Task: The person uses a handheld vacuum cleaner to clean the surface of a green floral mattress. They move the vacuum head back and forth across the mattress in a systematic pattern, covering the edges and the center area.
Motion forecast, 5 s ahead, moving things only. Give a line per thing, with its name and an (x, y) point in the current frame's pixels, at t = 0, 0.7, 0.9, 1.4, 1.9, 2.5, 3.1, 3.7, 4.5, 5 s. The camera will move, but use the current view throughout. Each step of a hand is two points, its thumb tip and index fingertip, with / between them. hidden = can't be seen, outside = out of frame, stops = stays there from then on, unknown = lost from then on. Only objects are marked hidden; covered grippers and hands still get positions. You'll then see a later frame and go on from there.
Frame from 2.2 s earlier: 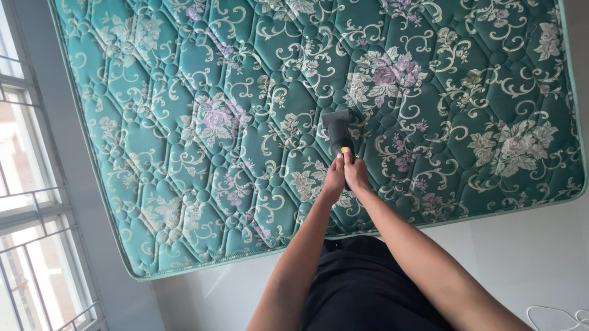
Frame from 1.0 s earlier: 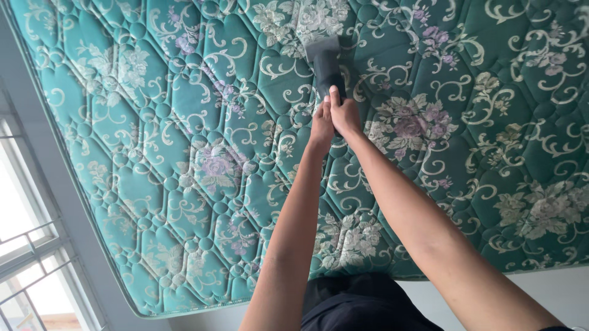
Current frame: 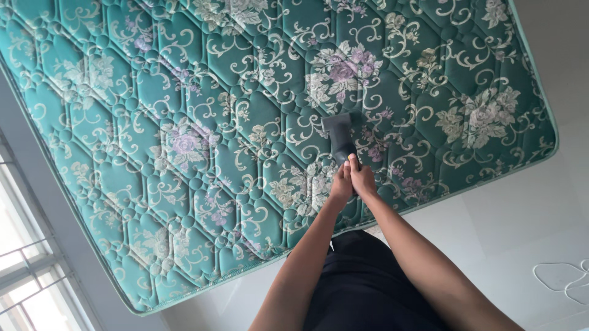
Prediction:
black handheld vacuum cleaner: (342, 143) (309, 47) (297, 11) (295, 13) (328, 85) (360, 151) (363, 53) outside (369, 159) (382, 143)
left hand: (347, 163)/(353, 163) (314, 66)/(323, 72) (297, 31)/(306, 37) (293, 36)/(301, 44) (328, 104)/(334, 107) (363, 172)/(366, 168) (363, 81)/(360, 81) (353, 20)/(357, 26) (367, 180)/(370, 181) (378, 167)/(379, 168)
right hand: (351, 156)/(351, 172) (317, 58)/(322, 80) (300, 21)/(307, 44) (296, 23)/(303, 48) (333, 96)/(334, 121) (369, 164)/(362, 179) (370, 64)/(364, 84) (358, 3)/(356, 30) (373, 172)/(365, 188) (386, 159)/(376, 171)

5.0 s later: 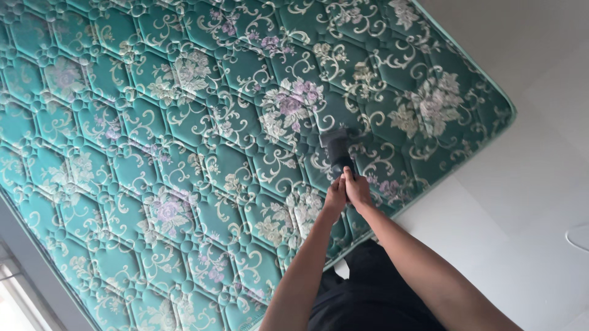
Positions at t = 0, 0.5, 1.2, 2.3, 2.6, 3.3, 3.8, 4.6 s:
black handheld vacuum cleaner: (340, 154) (312, 62) (311, 71) (348, 184) (347, 142) (329, 35) (336, 53) (380, 204)
left hand: (343, 177)/(348, 177) (315, 82)/(325, 89) (309, 93)/(312, 97) (351, 209)/(349, 202) (351, 169)/(348, 165) (328, 61)/(329, 64) (337, 82)/(338, 82) (384, 230)/(384, 225)
right hand: (346, 168)/(344, 181) (318, 70)/(323, 90) (311, 79)/(316, 101) (358, 202)/(351, 211) (357, 157)/(352, 168) (330, 42)/(329, 62) (340, 62)/(337, 83) (386, 218)/(383, 229)

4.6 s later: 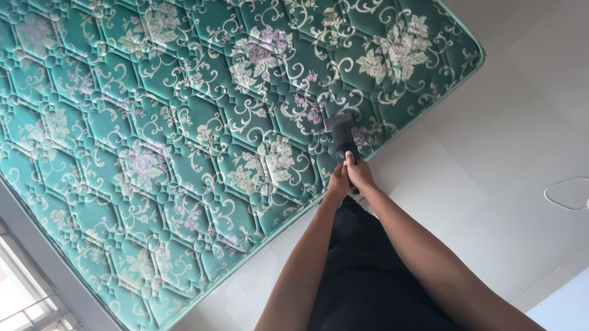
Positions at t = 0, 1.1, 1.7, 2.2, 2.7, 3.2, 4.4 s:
black handheld vacuum cleaner: (343, 141) (335, 12) outside (365, 48) (433, 112) (445, 116) (339, 22)
left hand: (346, 165)/(348, 163) (345, 34)/(349, 43) outside/(330, 3) (378, 65)/(383, 69) (448, 129)/(450, 132) (461, 133)/(451, 130) (352, 38)/(353, 42)
right hand: (348, 153)/(348, 167) (344, 20)/(349, 41) outside/(327, 5) (375, 54)/(382, 73) (446, 118)/(449, 136) (462, 122)/(461, 140) (352, 24)/(352, 48)

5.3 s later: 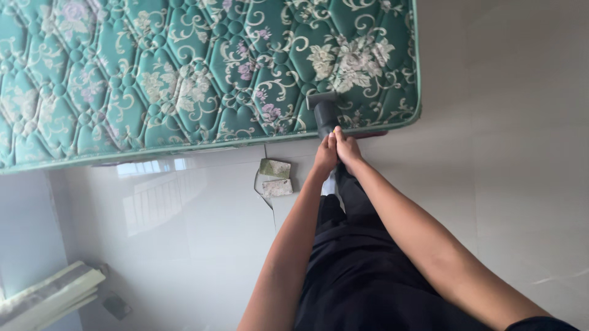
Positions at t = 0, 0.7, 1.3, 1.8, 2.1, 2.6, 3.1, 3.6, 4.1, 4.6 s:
black handheld vacuum cleaner: (327, 119) (370, 59) outside outside outside (366, 71) (390, 136) (406, 121) (412, 65) outside
left hand: (331, 135)/(337, 138) (369, 75)/(374, 80) outside outside outside/(367, 1) (364, 87)/(373, 92) (381, 151)/(387, 157) (409, 138)/(409, 143) (409, 89)/(413, 95) (403, 15)/(405, 25)
right hand: (337, 128)/(330, 142) (377, 68)/(374, 84) outside outside outside/(363, 3) (372, 76)/(371, 98) (392, 143)/(385, 157) (418, 131)/(409, 147) (418, 79)/(410, 95) outside/(402, 23)

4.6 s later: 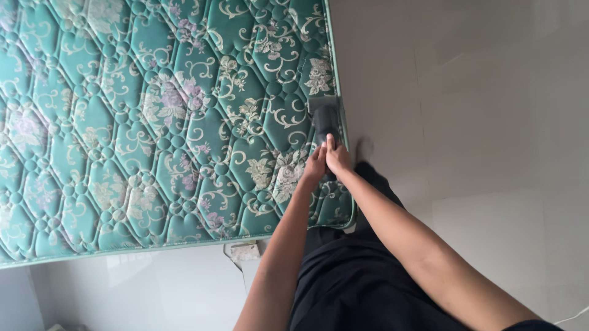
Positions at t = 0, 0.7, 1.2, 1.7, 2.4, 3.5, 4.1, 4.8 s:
black handheld vacuum cleaner: (326, 123) (312, 40) (291, 109) (301, 213) (338, 170) (261, 59) (177, 51) (112, 69)
left hand: (324, 147)/(331, 149) (321, 60)/(331, 60) (304, 126)/(316, 121) (322, 221)/(328, 209) (359, 175)/(352, 166) (296, 62)/(296, 55) (232, 39)/(214, 50) (146, 51)/(149, 62)
right hand: (329, 137)/(327, 149) (321, 42)/(323, 64) (297, 115)/(311, 130) (312, 214)/(328, 219) (352, 167)/(357, 169) (270, 40)/(278, 46) (187, 48)/(195, 41) (134, 73)/(113, 67)

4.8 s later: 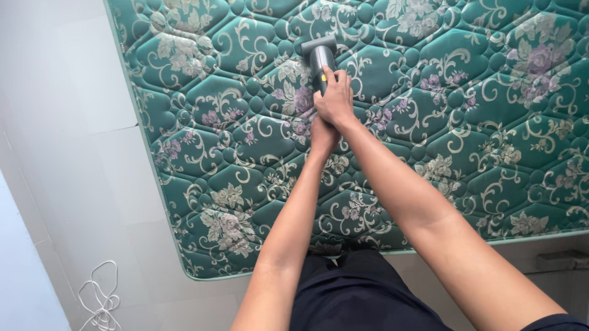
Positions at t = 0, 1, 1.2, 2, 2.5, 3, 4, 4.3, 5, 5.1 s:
black handheld vacuum cleaner: (323, 66) (336, 200) (353, 207) (395, 146) (396, 81) (394, 149) (400, 231) (425, 211) (481, 104) (484, 96)
left hand: (341, 115)/(333, 108) (347, 244)/(344, 227) (361, 248)/(361, 231) (401, 189)/(399, 180) (398, 135)/(390, 125) (397, 197)/(389, 188) (392, 271)/(382, 265) (408, 248)/(402, 242) (476, 154)/(469, 150) (480, 147)/(472, 143)
right hand: (319, 94)/(326, 66) (333, 217)/(346, 190) (347, 219)/(361, 197) (400, 161)/(388, 162) (398, 104)/(385, 112) (396, 167)/(386, 174) (403, 243)/(391, 243) (420, 222)/(408, 224) (482, 124)/(469, 133) (482, 116)/(469, 124)

